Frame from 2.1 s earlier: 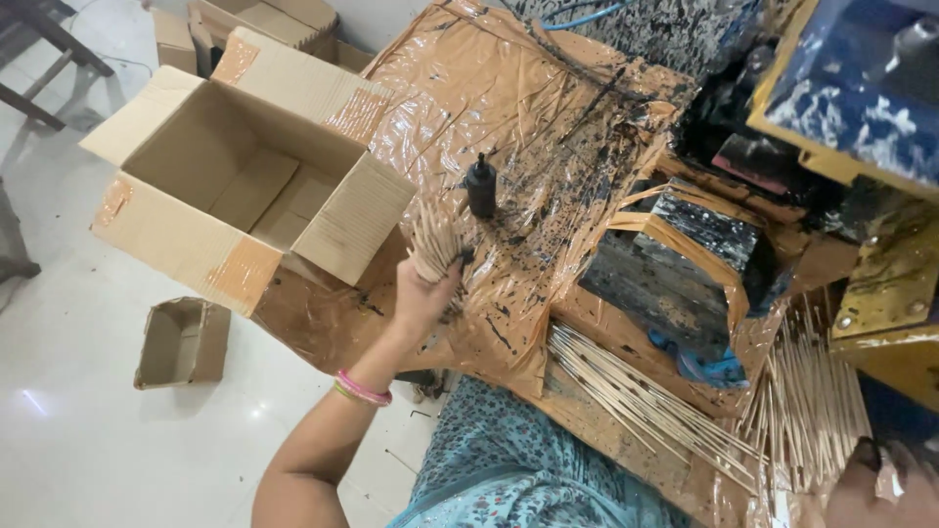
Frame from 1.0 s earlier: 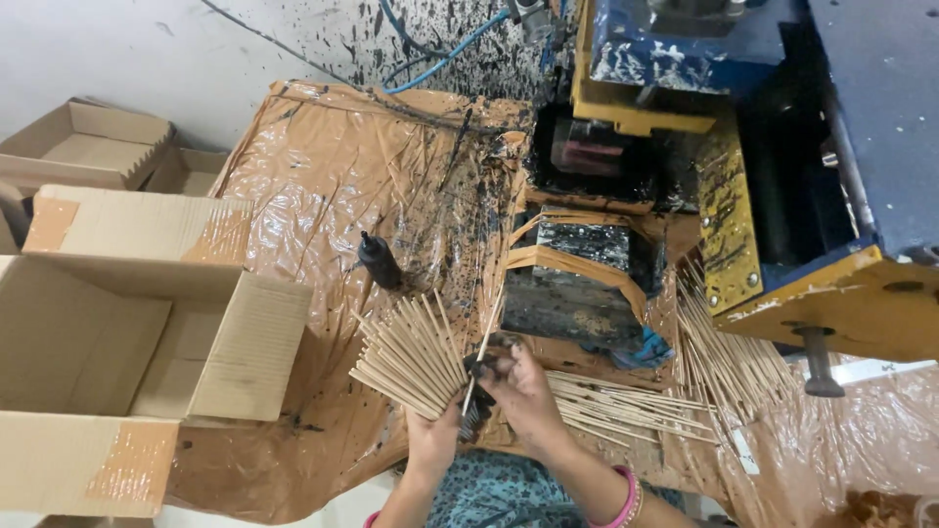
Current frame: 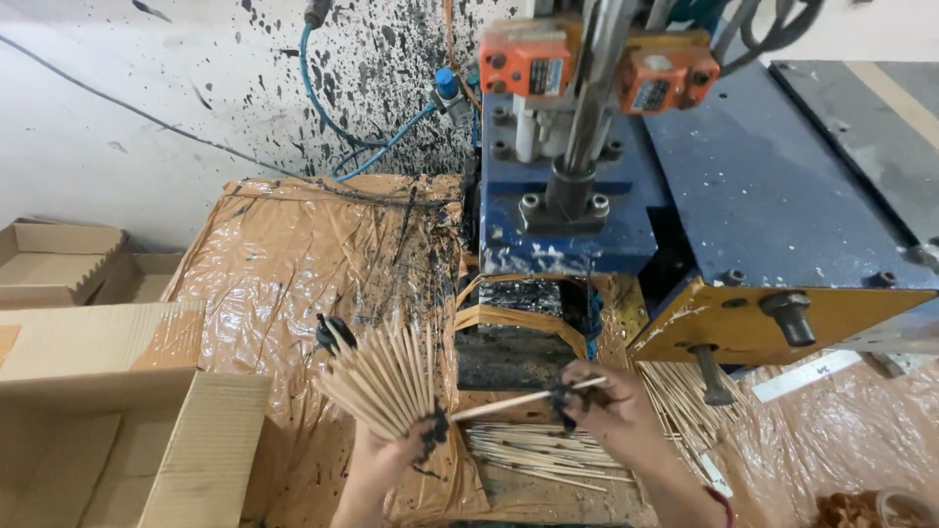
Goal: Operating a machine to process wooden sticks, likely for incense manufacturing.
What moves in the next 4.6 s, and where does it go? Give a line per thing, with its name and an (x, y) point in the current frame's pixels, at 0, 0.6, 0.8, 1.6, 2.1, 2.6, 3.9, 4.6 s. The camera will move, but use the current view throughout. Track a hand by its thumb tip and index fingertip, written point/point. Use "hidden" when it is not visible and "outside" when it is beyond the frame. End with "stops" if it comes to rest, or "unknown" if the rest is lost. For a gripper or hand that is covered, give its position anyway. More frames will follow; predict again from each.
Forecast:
bundle of wooden sticks: (381, 384) (393, 253) (404, 247) (344, 446) (397, 386) (400, 236) (380, 255) (397, 265)
single wooden stick: (525, 399) (508, 298) (513, 296) hidden hidden hidden hidden hidden
single wooden stick: hidden hidden hidden hidden (514, 392) (505, 293) hidden hidden
single wooden stick: hidden hidden hidden hidden hidden hidden (494, 301) (519, 305)
left hand: (422, 427)/(421, 403) (431, 296)/(433, 294) (441, 291)/(442, 297) (383, 452)/(382, 427) (439, 414)/(446, 402) (441, 296)/(442, 280) (425, 311)/(431, 292) (437, 320)/(441, 308)
right hand: (562, 403)/(559, 388) (584, 318)/(575, 303) (598, 334)/(577, 304) (699, 401)/(705, 384) (582, 398)/(579, 373) (579, 325)/(569, 305) (581, 320)/(575, 310) (610, 335)/(605, 321)

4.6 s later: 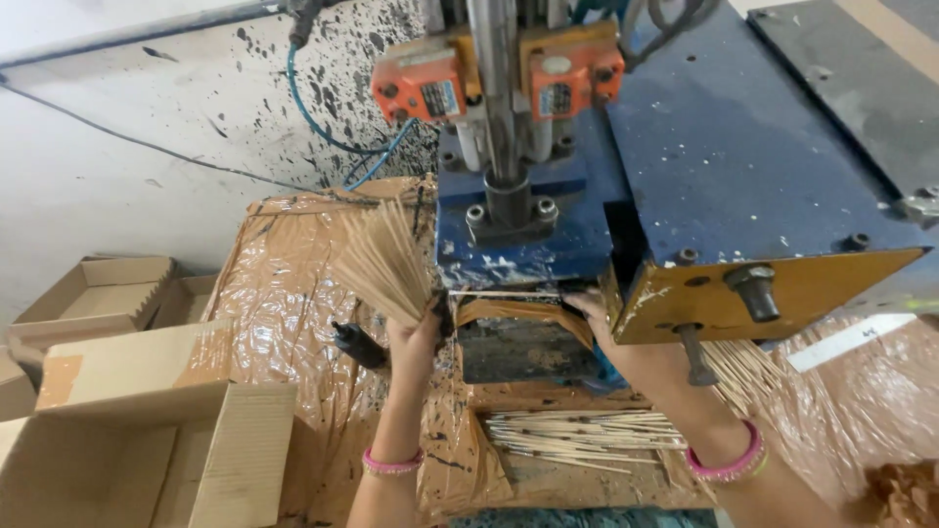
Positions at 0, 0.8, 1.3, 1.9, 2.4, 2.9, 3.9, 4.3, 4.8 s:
bundle of wooden sticks: (387, 267) (369, 297) (393, 251) (382, 397) (344, 271) (387, 251) (361, 277) (380, 249) (346, 342)
single wooden stick: hidden (478, 335) (471, 299) hidden hidden hidden hidden hidden hidden
single wooden stick: hidden hidden hidden hidden (459, 308) (476, 292) hidden hidden hidden
single wooden stick: hidden hidden hidden hidden hidden hidden (468, 313) (465, 293) hidden
left hand: (432, 315)/(435, 303) (404, 346)/(404, 326) (428, 302)/(429, 284) (421, 413)/(423, 397) (393, 324)/(393, 296) (426, 302)/(424, 281) (399, 328)/(401, 310) (421, 301)/(421, 289) (396, 359)/(401, 344)
right hand: (596, 314)/(590, 301) (563, 345)/(547, 329) (577, 323)/(573, 316) (707, 397)/(709, 365) (534, 317)/(516, 305) (575, 310)/(570, 300) (546, 331)/(527, 320) (575, 316)/(558, 293) (703, 352)/(699, 344)

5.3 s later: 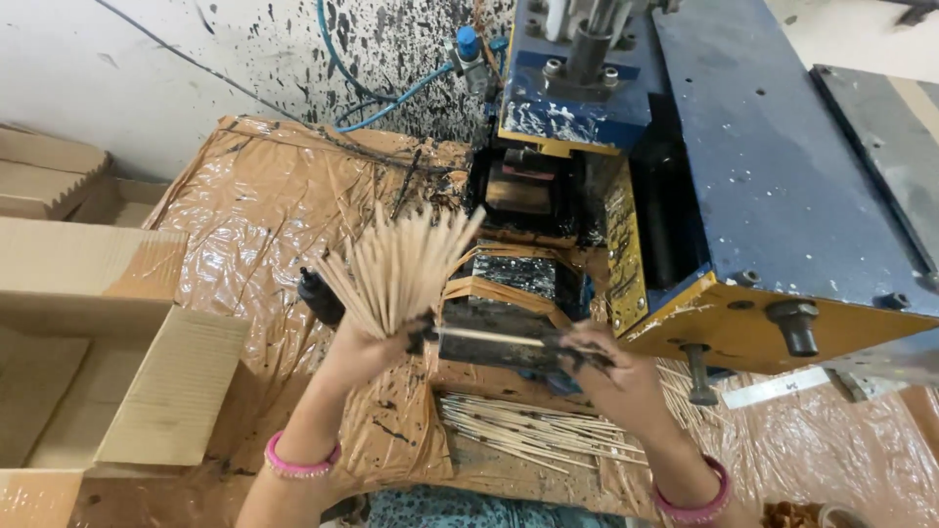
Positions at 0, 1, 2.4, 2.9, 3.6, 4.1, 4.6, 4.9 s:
bundle of wooden sticks: (393, 276) (315, 281) (381, 224) (503, 374) (404, 210) (317, 287) (388, 294) (403, 203)
single wooden stick: hidden hidden (423, 207) (539, 389) (479, 273) hidden hidden hidden
single wooden stick: hidden hidden hidden hidden (442, 201) (382, 256) (497, 338) (499, 270)
left hand: (415, 332)/(432, 301) (374, 328)/(383, 310) (419, 286)/(424, 275) (452, 398)/(467, 390) (436, 271)/(438, 255) (374, 323)/(388, 318) (414, 341)/(426, 314) (425, 268)/(428, 249)
right hand: (573, 360)/(567, 337) (700, 386)/(700, 375) (588, 320)/(582, 310) (588, 398)/(582, 369) (578, 319)/(570, 302) (685, 371)/(688, 380) (575, 352)/(567, 339) (570, 289)/(556, 278)

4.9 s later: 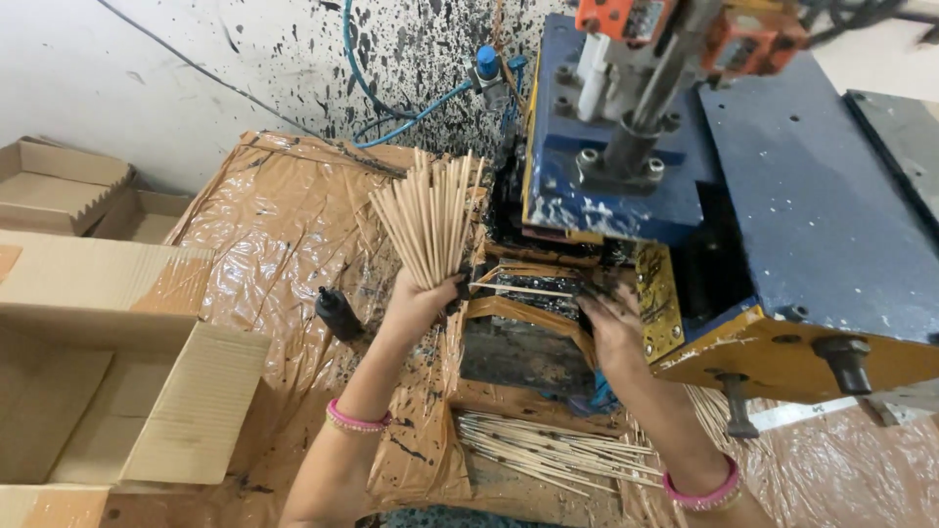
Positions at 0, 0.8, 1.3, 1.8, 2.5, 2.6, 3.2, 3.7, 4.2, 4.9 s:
bundle of wooden sticks: (428, 223) (352, 329) (414, 292) (420, 219) (360, 358) (432, 374) (411, 225) (407, 315) (467, 414) (423, 223)
single wooden stick: hidden (404, 297) (527, 357) (497, 285) hidden hidden hidden hidden hidden hidden
single wooden stick: hidden hidden hidden hidden hidden (523, 359) (512, 292) (519, 325) hidden hidden
single wooden stick: hidden hidden hidden hidden hidden hidden hidden hidden (537, 417) (500, 286)
left hand: (449, 288)/(452, 269) (400, 371)/(410, 361) (441, 348)/(456, 324) (455, 282)/(456, 271) (424, 382)/(426, 370) (463, 407)/(464, 394) (445, 285)/(449, 270) (434, 340)/(439, 318) (446, 435)/(461, 429) (457, 283)/(458, 279)
right hand: (594, 310)/(579, 298) (718, 424)/(723, 410) (607, 375)/(600, 358) (594, 336)/(587, 317) (709, 433)/(722, 401) (649, 435)/(655, 394) (589, 319)/(569, 299) (614, 352)/(613, 336) (601, 435)/(601, 402) (600, 340)/(592, 317)

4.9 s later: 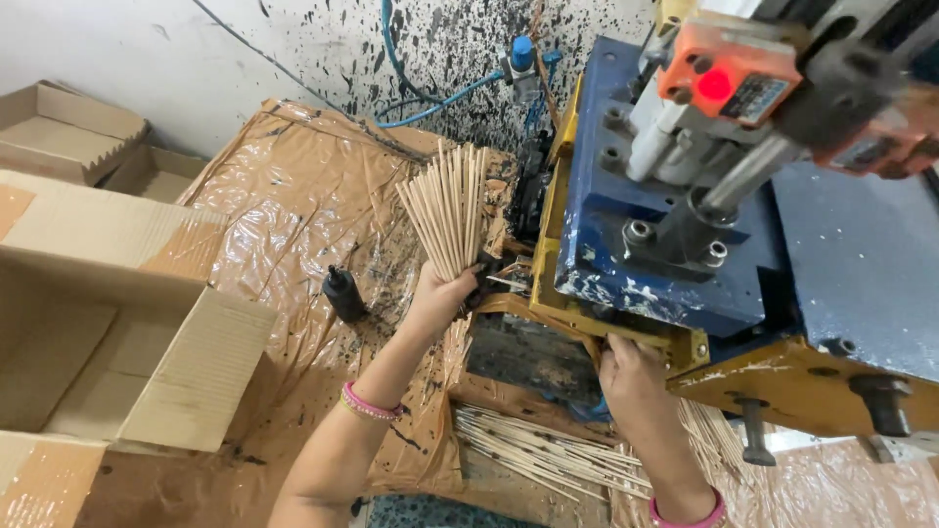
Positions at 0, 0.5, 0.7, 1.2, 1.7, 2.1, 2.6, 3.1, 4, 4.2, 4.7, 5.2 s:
bundle of wooden sticks: (445, 213) (374, 282) (371, 342) (419, 252) (440, 210) (369, 304) (452, 318) (448, 205) (512, 394) (421, 265) (443, 212) (371, 301)
single wooden stick: hidden hidden (433, 319) (524, 327) (525, 287) hidden hidden hidden hidden hidden hidden hidden
single wooden stick: hidden hidden hidden hidden (478, 200) (436, 275) (540, 368) (507, 280) hidden hidden hidden hidden
single wooden stick: hidden hidden hidden hidden hidden hidden hidden (485, 196) (577, 399) (516, 331) (505, 284) hidden
left hand: (473, 278)/(474, 273) (415, 329)/(424, 322) (415, 382)/(428, 371) (446, 310)/(454, 297) (474, 268)/(476, 273) (423, 342)/(434, 328) (455, 360)/(470, 340) (471, 270)/(473, 269) (475, 409)/(485, 396) (448, 318)/(457, 297) (468, 275)/(472, 268) (411, 344)/(421, 337)
right hand: (614, 349)/(608, 325) (701, 415)/(705, 402) (710, 458)/(728, 425) (598, 361)/(593, 344) (612, 340)/(607, 329) (703, 429)/(705, 410) (624, 392)/(621, 378) (610, 347)/(606, 327) (621, 418)/(619, 379) (593, 362)/(590, 341) (605, 343)/(599, 331) (728, 439)/(734, 415)

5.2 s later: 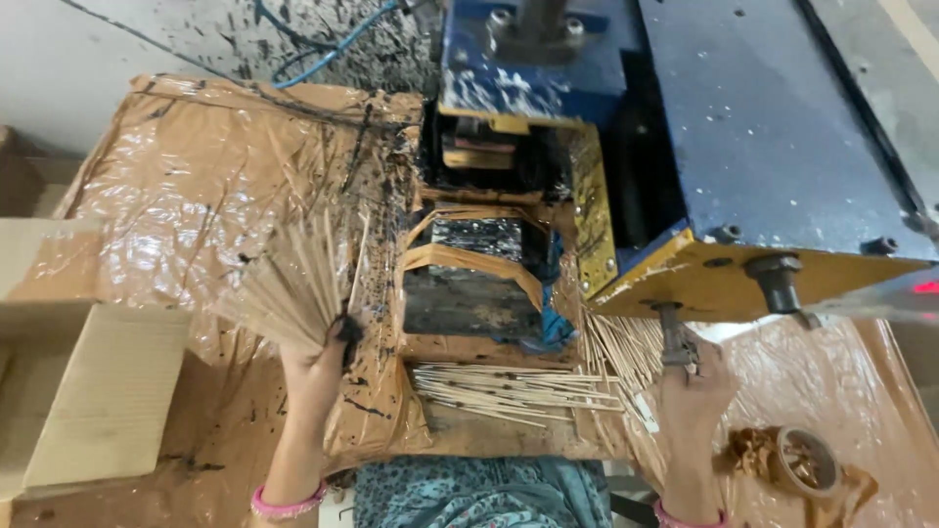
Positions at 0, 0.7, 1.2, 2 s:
bundle of wooden sticks: (291, 290) (316, 178) (354, 180) (351, 271)
single wooden stick: (357, 264) (437, 239) (467, 239) hidden
single wooden stick: hidden hidden (388, 158) (463, 316)
left hand: (345, 325)/(355, 316) (367, 235)/(372, 231) (393, 239)/(399, 230) (383, 316)/(390, 281)
right hand: (669, 349)/(671, 326) (518, 266)/(497, 248) (547, 267)/(534, 249) (553, 324)/(542, 311)

